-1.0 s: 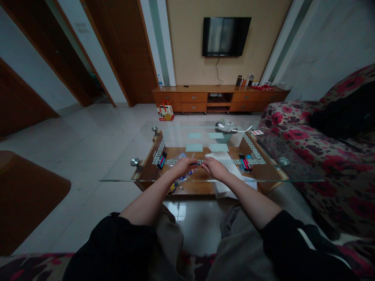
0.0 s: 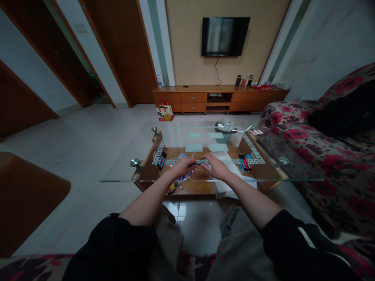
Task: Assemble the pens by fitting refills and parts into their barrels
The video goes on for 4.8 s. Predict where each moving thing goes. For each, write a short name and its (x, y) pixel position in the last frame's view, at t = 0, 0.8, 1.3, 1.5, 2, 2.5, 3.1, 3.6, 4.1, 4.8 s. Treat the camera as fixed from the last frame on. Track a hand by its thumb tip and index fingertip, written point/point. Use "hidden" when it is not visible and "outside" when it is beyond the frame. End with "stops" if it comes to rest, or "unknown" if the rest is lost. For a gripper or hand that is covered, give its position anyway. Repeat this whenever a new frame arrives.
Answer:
black pen barrel: (198, 165) (199, 164) (200, 163) (202, 162) (204, 159) (209, 155) (219, 160) stops
right hand: (204, 165)/(203, 162) (205, 165)/(203, 160) (206, 164)/(204, 161) (207, 163)/(205, 159) (207, 159)/(206, 157) (212, 154)/(212, 155) (224, 160)/(222, 158) (221, 160)/(218, 158) (219, 163)/(216, 159) (220, 165)/(216, 161)

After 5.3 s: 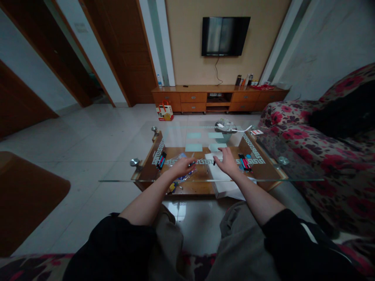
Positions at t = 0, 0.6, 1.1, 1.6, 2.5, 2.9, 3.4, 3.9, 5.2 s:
right hand: (215, 157)/(218, 150) (205, 166)/(199, 157) (205, 166)/(199, 159) (211, 160)/(208, 154) (214, 163)/(210, 160) (214, 165)/(210, 163) (214, 166)/(209, 162) (211, 160)/(207, 154) (211, 157)/(211, 156)

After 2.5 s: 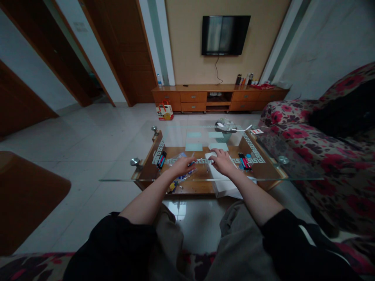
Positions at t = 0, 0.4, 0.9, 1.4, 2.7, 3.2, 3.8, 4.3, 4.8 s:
right hand: (214, 163)/(210, 159) (214, 165)/(210, 163) (214, 165)/(209, 161) (211, 160)/(207, 153) (211, 157)/(211, 156) (210, 160)/(210, 160) (210, 163)/(211, 163) (210, 164)/(209, 164) (207, 156)/(205, 156)

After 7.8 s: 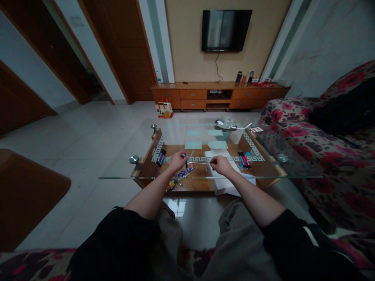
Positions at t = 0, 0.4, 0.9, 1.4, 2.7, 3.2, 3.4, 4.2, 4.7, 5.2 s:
blue and black pen barrel: (186, 160) (185, 161) (187, 163) (188, 164) (189, 162) (189, 161) (189, 161) (189, 162) (189, 162) (194, 157)
left hand: (186, 158)/(186, 154) (186, 159)/(186, 156) (187, 159)/(187, 156) (184, 157)/(185, 155) (190, 164)/(190, 158) (190, 164)/(190, 159) (190, 164)/(190, 159) (190, 164)/(190, 159) (190, 164)/(190, 159) (196, 159)/(197, 154)
right hand: (213, 165)/(210, 164) (213, 166)/(210, 166) (214, 165)/(211, 165) (229, 148)/(225, 144) (213, 167)/(210, 165) (213, 168)/(211, 167) (213, 169)/(212, 168) (213, 170)/(213, 170) (213, 168)/(213, 170) (213, 152)/(212, 155)

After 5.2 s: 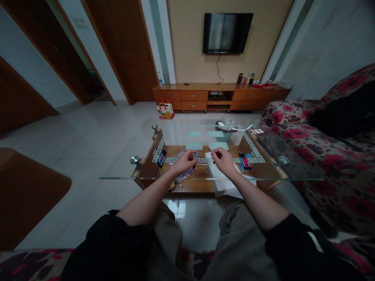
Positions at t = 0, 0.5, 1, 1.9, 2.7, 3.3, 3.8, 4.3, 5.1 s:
blue and black pen barrel: (195, 158) (203, 157) (205, 158) (196, 157) stops
thin white pen refill: (206, 158) (208, 153) (208, 155) (208, 157) (203, 164) stops
left hand: (197, 160)/(198, 155) (204, 161)/(206, 158) (206, 162)/(208, 158) (200, 156)/(199, 153) (197, 155)/(193, 147) (197, 156)/(197, 150) stops
right hand: (214, 153)/(212, 156) (211, 151)/(209, 153) (209, 154)/(206, 154) (214, 154)/(211, 150) (214, 167)/(208, 164) (213, 167)/(208, 164) (212, 167)/(208, 166) stops

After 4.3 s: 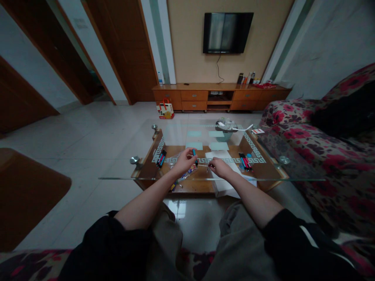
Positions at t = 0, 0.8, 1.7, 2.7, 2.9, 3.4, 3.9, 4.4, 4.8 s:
blue and black pen barrel: (195, 158) (195, 157) (196, 157) (197, 159) (197, 158) (200, 160) stops
thin white pen refill: (204, 165) (203, 166) (204, 166) (202, 158) (202, 157) (209, 156) (212, 152) (207, 156) (207, 157)
left hand: (198, 156)/(197, 151) (198, 156)/(197, 151) (199, 156)/(197, 151) (201, 158)/(199, 154) (200, 157)/(199, 153) (203, 161)/(203, 154) (202, 165)/(204, 160) (203, 165)/(206, 162) (203, 164)/(207, 161)
right hand: (211, 167)/(209, 168) (211, 167)/(210, 169) (212, 167)/(211, 167) (207, 160)/(206, 159) (206, 160)/(206, 160) (212, 152)/(212, 153) (220, 147)/(220, 149) (211, 152)/(209, 155) (210, 152)/(209, 157)

